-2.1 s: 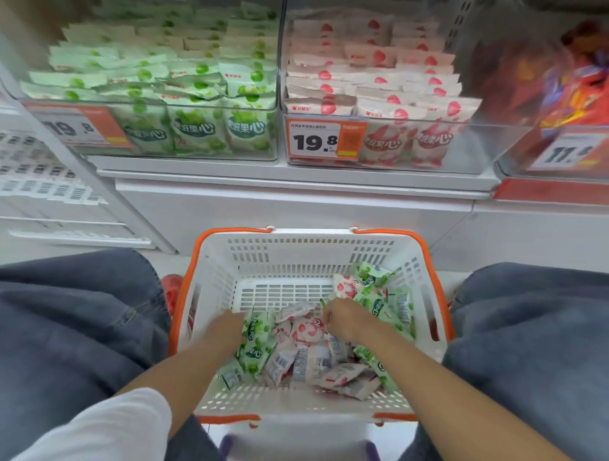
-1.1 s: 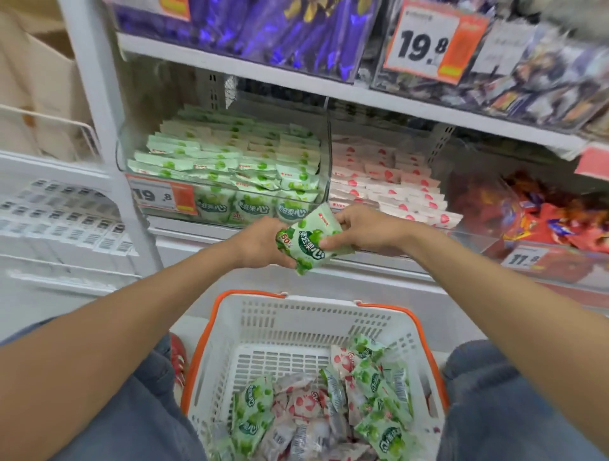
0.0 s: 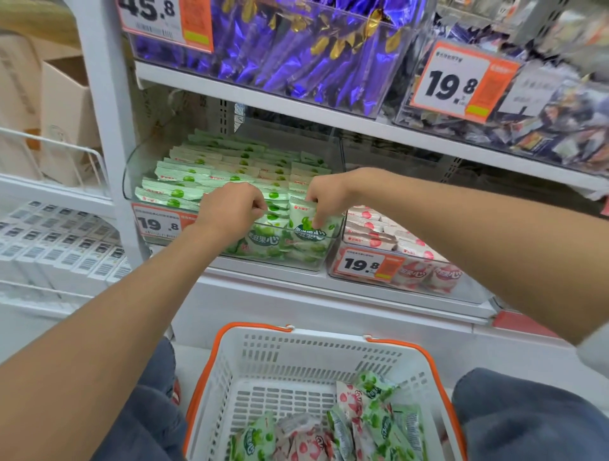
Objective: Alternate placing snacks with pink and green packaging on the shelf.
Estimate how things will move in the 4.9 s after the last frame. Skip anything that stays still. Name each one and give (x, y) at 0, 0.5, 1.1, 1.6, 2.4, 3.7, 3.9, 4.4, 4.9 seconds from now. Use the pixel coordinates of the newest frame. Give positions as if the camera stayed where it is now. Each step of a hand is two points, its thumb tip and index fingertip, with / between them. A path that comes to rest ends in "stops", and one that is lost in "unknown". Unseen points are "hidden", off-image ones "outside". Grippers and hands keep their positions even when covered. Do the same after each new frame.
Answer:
green snack packet: (310, 224) (309, 226) (310, 229) (309, 235) (306, 238) (305, 243) stops
green snack packet: (255, 441) (255, 441) (255, 441) (255, 441) (255, 441) (255, 441) (255, 441) (271, 435) (305, 287)
left hand: (256, 207)/(260, 214) (290, 216)/(296, 217) (287, 212)/(288, 216) (290, 204)/(295, 206) (275, 219)/(275, 216) (280, 359)/(275, 364) (257, 428)/(250, 432) (273, 440)/(258, 431) (300, 264)/(294, 290)
right hand: (314, 226)/(324, 208) (301, 228)/(312, 218) (303, 228)/(323, 211) (299, 231)/(304, 228) (295, 233)/(310, 213) (346, 368)/(339, 374) (348, 438)/(347, 446) (333, 436)/(326, 439) (304, 301)/(304, 293)

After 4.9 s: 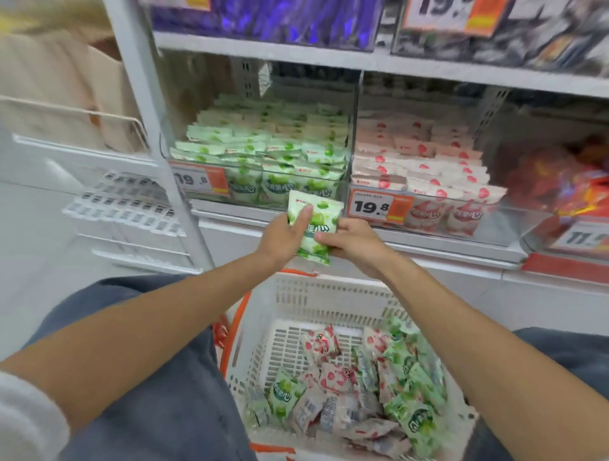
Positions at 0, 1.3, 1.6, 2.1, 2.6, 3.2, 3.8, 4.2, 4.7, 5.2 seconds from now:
green snack packet: (314, 226) (234, 75) (232, 81) stops
pink snack packet: (322, 343) (322, 343) (322, 343) (322, 343) (322, 343) (318, 344) (338, 315) (419, 267) (515, 164) (478, 206)
left hand: (310, 207)/(308, 232) (223, 125)/(224, 121) (222, 124)/(223, 119) (223, 123)/(225, 120) (278, 184)/(276, 190) (286, 339)/(286, 345) (346, 339)/(339, 318) (416, 296)/(411, 282) (489, 181)/(481, 180) (454, 186)/(450, 189)
right hand: (314, 239)/(314, 233) (240, 73)/(248, 75) (241, 85)/(248, 92) (253, 94)/(259, 94) (308, 177)/(306, 180) (338, 352)/(330, 342) (343, 323)/(346, 310) (436, 276)/(442, 270) (527, 155)/(544, 174) (474, 202)/(512, 196)

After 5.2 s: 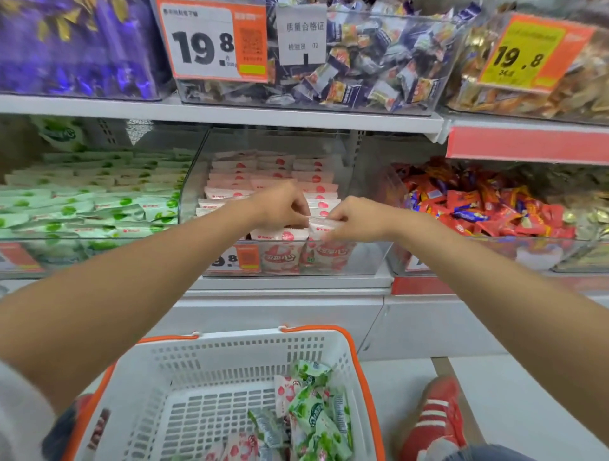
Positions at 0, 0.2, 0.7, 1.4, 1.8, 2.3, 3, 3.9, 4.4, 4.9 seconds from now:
pink snack packet: (242, 449) (242, 449) (242, 449) (242, 449) (242, 449) (242, 449) (242, 449) (252, 395) (259, 359) (275, 291)
left hand: (308, 223)/(307, 226) (310, 219)/(308, 224) (314, 236)/(303, 237) (307, 224)/(305, 204) (310, 227)/(303, 189) (307, 227)/(301, 195) (260, 311)/(256, 312) (171, 452)/(178, 443) (254, 347)/(241, 370) (263, 325)/(260, 302)
right hand: (322, 240)/(349, 231) (312, 237)/(338, 237) (309, 233)/(324, 244) (314, 201)/(309, 228) (335, 160)/(319, 192) (331, 173)/(317, 203) (288, 291)/(286, 291) outside (265, 313)/(288, 344) (281, 288)/(279, 259)

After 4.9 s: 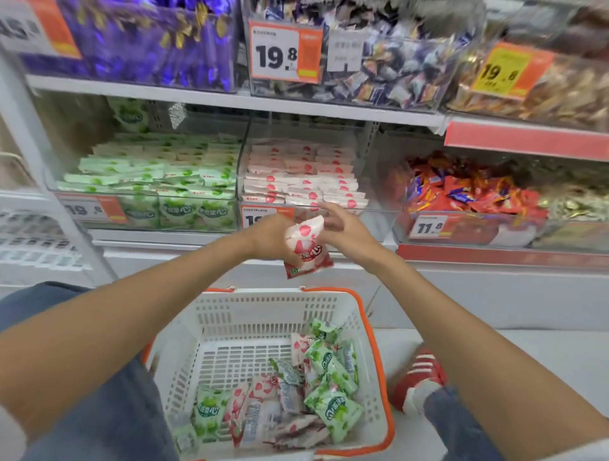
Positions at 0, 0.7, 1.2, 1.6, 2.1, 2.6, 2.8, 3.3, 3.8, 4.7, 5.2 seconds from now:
pink snack packet: (306, 246) (344, 195) (363, 149) (355, 149) (358, 142) (354, 151) (353, 153) (353, 159) stops
left hand: (301, 265)/(299, 248) (349, 176)/(331, 190) (345, 166)/(344, 157) (340, 161)/(336, 148) (340, 161)/(328, 148) (340, 162)/(328, 148) (339, 162)/(328, 148) (340, 162)/(329, 148) (342, 161)/(331, 148) (284, 281)/(279, 282) (229, 360)/(225, 363)
right hand: (315, 239)/(312, 219) (346, 213)/(341, 203) (368, 153)/(373, 140) (363, 153)/(357, 132) (373, 136)/(366, 125) (361, 152)/(357, 139) (359, 167)/(349, 155) (362, 165)/(363, 160) (365, 152)/(367, 147) (309, 274)/(306, 275) (261, 408)/(254, 401)

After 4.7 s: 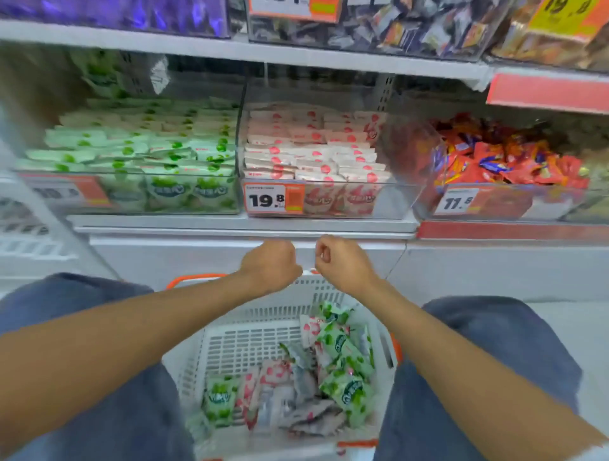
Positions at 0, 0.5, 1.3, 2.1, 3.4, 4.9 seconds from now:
pink snack packet: (276, 373) (275, 368) (284, 302) (345, 229) (376, 115) (370, 129)
left hand: (295, 267)/(290, 268) (237, 350)/(233, 354) (283, 298)/(272, 296) (346, 259)/(344, 237) (349, 128)/(339, 122) (346, 127)/(346, 125)
right hand: (323, 259)/(319, 259) (273, 396)/(265, 387) (308, 302)/(300, 304) (344, 235)/(337, 221) (387, 109)/(384, 110) (381, 121)/(375, 119)

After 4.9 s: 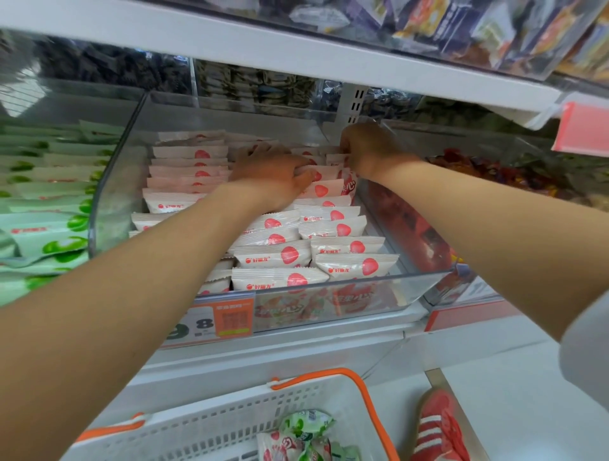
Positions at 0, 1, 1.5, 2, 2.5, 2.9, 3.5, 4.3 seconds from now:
left hand: (313, 168)/(310, 164) outside outside (187, 455)/(164, 454) outside outside outside outside
right hand: (356, 157)/(348, 155) outside outside/(301, 443) outside outside outside outside outside

